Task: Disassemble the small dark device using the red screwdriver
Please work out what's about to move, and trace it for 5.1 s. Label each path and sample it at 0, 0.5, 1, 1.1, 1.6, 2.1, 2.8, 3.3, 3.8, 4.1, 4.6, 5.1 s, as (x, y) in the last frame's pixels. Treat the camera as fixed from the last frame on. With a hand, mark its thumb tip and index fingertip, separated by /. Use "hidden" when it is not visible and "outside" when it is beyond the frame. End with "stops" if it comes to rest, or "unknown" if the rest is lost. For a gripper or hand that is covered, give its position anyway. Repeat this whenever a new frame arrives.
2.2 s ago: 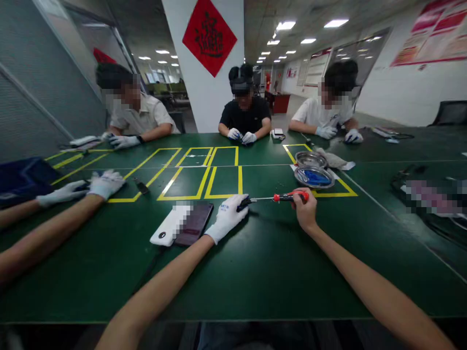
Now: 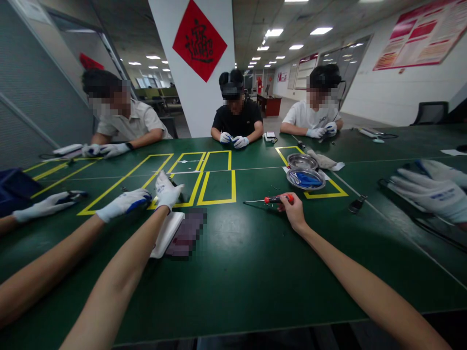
red and black screwdriver: (274, 200) (263, 217) (242, 243) stops
small dark device with metal tip: (357, 205) (357, 205) (355, 207) (337, 209) (239, 222) (244, 210) (248, 202) (249, 202) (250, 200) (251, 200) (251, 201) (247, 198)
left hand: (184, 185)/(169, 175) (258, 227)/(260, 210) (249, 229)/(247, 226) (248, 229)/(248, 220) (248, 230)/(245, 221) (248, 216)/(249, 206) (256, 206)/(256, 200) (255, 208)/(252, 200) (257, 207)/(254, 200) (257, 207)/(253, 199) (257, 207)/(255, 200) (253, 200)/(251, 196)
right hand: (282, 196)/(282, 196) (269, 225)/(267, 215) (343, 208)/(352, 202) (327, 212)/(332, 206) (265, 204)/(263, 202) (249, 196)/(250, 197) (259, 196)/(257, 197) (257, 201)/(255, 203) (258, 200)/(257, 202) (260, 201)/(257, 202) (260, 203)/(256, 203) (270, 192)/(266, 189)

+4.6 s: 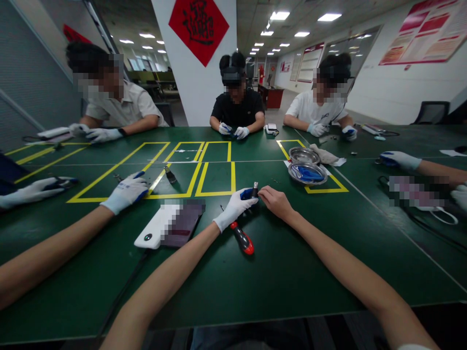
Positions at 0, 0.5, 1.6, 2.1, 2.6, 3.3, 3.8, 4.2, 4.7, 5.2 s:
right hand: (261, 196)/(257, 196) (272, 185)/(268, 182) (263, 192)/(263, 190) (260, 191)/(259, 189) (265, 187)/(265, 187) (273, 191)/(272, 190) (272, 192)/(272, 192) (271, 193)/(271, 194) stops

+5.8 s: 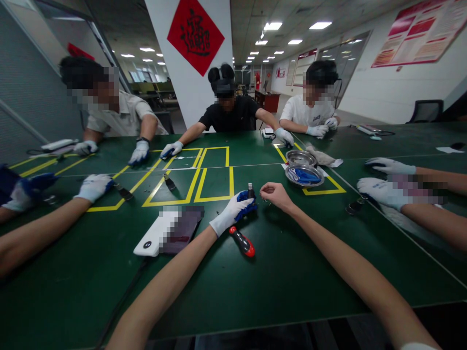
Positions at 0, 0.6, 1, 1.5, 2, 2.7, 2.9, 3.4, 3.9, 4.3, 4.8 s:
left hand: (254, 200)/(255, 194) (255, 202)/(256, 196) (255, 202)/(256, 196) (254, 201)/(253, 193) (254, 201)/(252, 194) (255, 201)/(253, 193) (253, 198)/(252, 193) (248, 192)/(250, 190) (251, 195)/(251, 190) (253, 199)/(252, 191) (256, 202)/(254, 191)
right hand: (261, 194)/(261, 193) (256, 198)/(254, 198) (256, 198)/(255, 198) (256, 199)/(255, 199) (257, 199)/(255, 199) (255, 199)/(257, 198) (266, 185)/(265, 186) (274, 199)/(273, 197) (273, 200)/(273, 200) (267, 195)/(267, 195) (259, 198)/(259, 199)

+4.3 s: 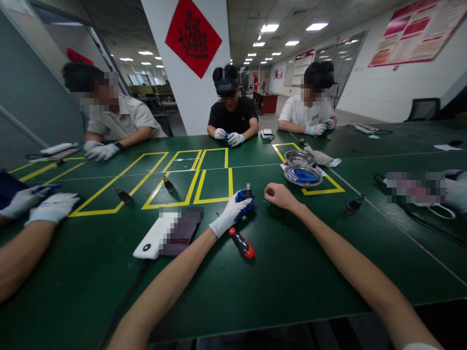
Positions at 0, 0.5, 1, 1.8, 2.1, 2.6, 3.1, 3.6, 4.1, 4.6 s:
right hand: (266, 196)/(266, 196) (258, 198)/(258, 200) (257, 198)/(255, 199) (258, 198)/(255, 198) (257, 200)/(252, 198) (258, 197)/(256, 198) (257, 199)/(254, 199) (256, 196)/(256, 197) (257, 200)/(253, 200) (259, 198)/(257, 195)

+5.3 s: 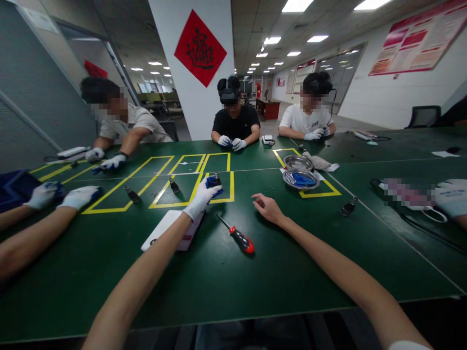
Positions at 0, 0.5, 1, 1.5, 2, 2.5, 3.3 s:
red and black screwdriver: (240, 238) (239, 237) (256, 190) (254, 195) (255, 195) (255, 191) (256, 190)
small dark device with metal tip: (215, 181) (190, 190) (212, 201) (217, 204) (217, 205) (223, 207) (226, 210)
left hand: (222, 186)/(217, 180) (199, 193)/(194, 188) (218, 206)/(215, 197) (223, 210)/(221, 201) (222, 210)/(221, 201) (225, 213)/(224, 206) (227, 216)/(227, 207)
right hand: (255, 204)/(252, 199) (239, 235)/(238, 221) (260, 193)/(257, 189) (257, 198)/(254, 193) (260, 199)/(256, 192) (260, 194)/(258, 186) (260, 192)/(259, 184)

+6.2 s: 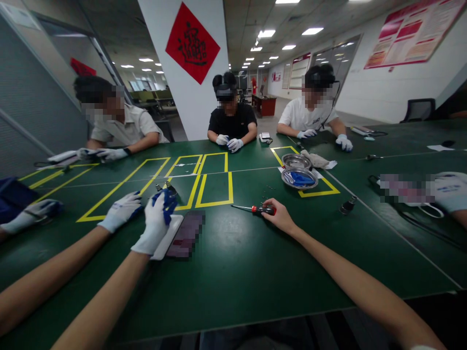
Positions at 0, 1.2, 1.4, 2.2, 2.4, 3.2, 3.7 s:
red and black screwdriver: (260, 210) (262, 218) (255, 230) (242, 238) stops
small dark device with metal tip: (347, 206) (347, 206) (354, 205) (246, 216) (247, 212) (248, 212) (250, 207)
left hand: (165, 194)/(167, 194) (272, 218)/(273, 213) (265, 226)/(264, 225) (253, 222)/(253, 211) (254, 222)/(254, 206) (253, 222)/(254, 207) (254, 215)/(254, 208)
right hand: (264, 213)/(264, 206) (327, 203)/(336, 195) (343, 207)/(357, 200) (274, 199)/(273, 197) (269, 199)/(270, 199) (261, 206)/(260, 205) (260, 210)/(258, 209)

